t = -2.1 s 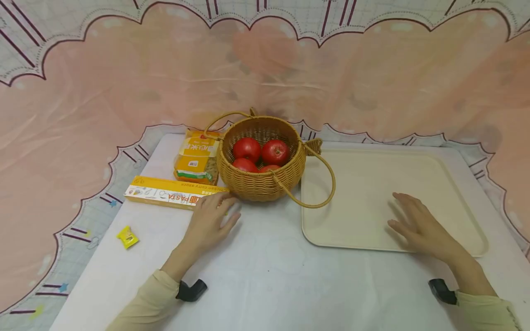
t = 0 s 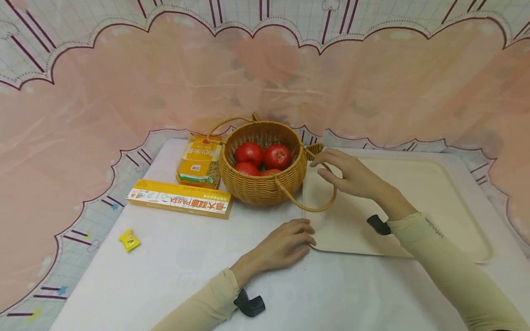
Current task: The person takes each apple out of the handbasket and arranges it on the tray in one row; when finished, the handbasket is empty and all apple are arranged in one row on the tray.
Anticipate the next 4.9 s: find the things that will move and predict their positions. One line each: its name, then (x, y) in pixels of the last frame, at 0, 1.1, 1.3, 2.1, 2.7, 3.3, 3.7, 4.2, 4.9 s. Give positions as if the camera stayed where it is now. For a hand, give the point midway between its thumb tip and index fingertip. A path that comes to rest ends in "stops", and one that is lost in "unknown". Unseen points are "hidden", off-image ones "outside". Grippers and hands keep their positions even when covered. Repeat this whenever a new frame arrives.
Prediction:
red apple: (271, 173) (271, 173) (271, 173) (271, 173) (263, 172) (263, 174) (263, 173) (265, 170) (265, 156)
right hand: (310, 171) (267, 170) (263, 173) (259, 177) (258, 180) (256, 183) (256, 184) (256, 178) (255, 157)

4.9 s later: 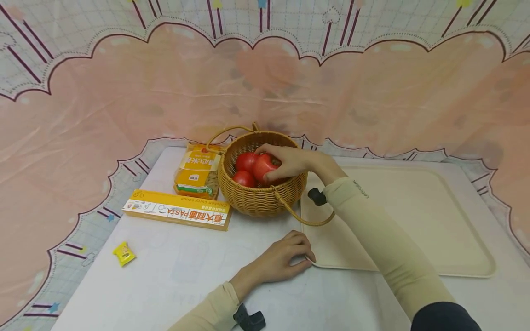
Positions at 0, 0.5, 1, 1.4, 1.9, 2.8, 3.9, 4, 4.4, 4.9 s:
red apple: (266, 168) (272, 167) (278, 162) (286, 158) (294, 157) (321, 159) (341, 173) (342, 175) (343, 181) (341, 184)
right hand: (255, 167) (258, 165) (265, 157) (277, 152) (288, 151) (315, 153) (334, 166) (333, 169) (333, 174) (331, 178)

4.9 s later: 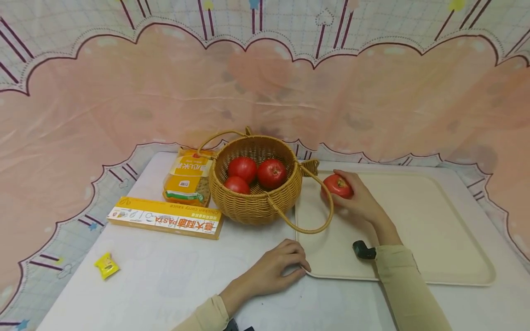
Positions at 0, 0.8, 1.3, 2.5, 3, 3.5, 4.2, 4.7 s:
right hand: (327, 183) (326, 184) (326, 184) (314, 173) (297, 175) (275, 175) (258, 173) (256, 174)

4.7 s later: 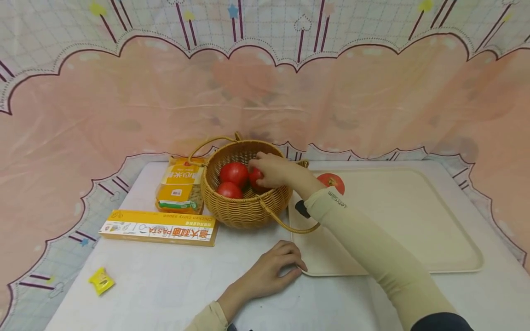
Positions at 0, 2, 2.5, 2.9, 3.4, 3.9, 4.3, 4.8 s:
red apple: (259, 178) hidden (249, 187) (247, 181) (249, 176) (259, 171) (269, 169) (283, 171)

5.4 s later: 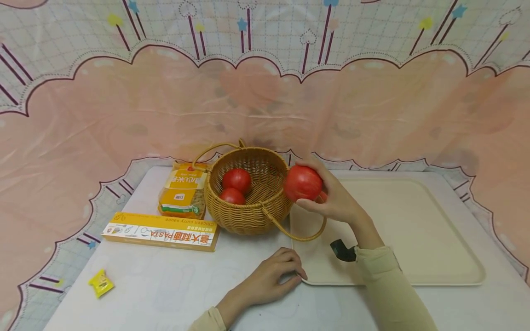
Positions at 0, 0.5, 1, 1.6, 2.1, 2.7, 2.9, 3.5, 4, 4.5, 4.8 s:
red apple: (302, 185) (320, 191) (328, 191) (343, 186) (350, 185) (354, 182) (355, 183) (358, 185) (360, 186) (362, 188) (362, 190)
right hand: (292, 182) (307, 190) (317, 187) (333, 182) (339, 180) (343, 178) (344, 178) (348, 180) (349, 180) (352, 184) (353, 185)

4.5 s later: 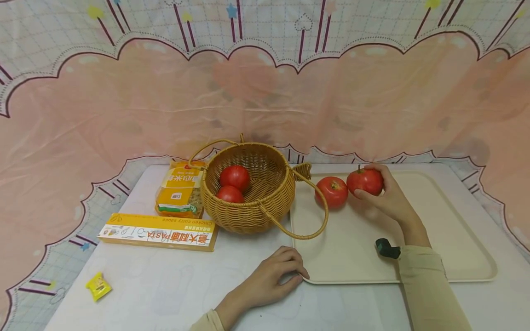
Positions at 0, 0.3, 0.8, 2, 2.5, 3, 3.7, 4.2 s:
right hand: (355, 178) (355, 179) (351, 184) (351, 186) (356, 178) (355, 172) (325, 175) (303, 174)

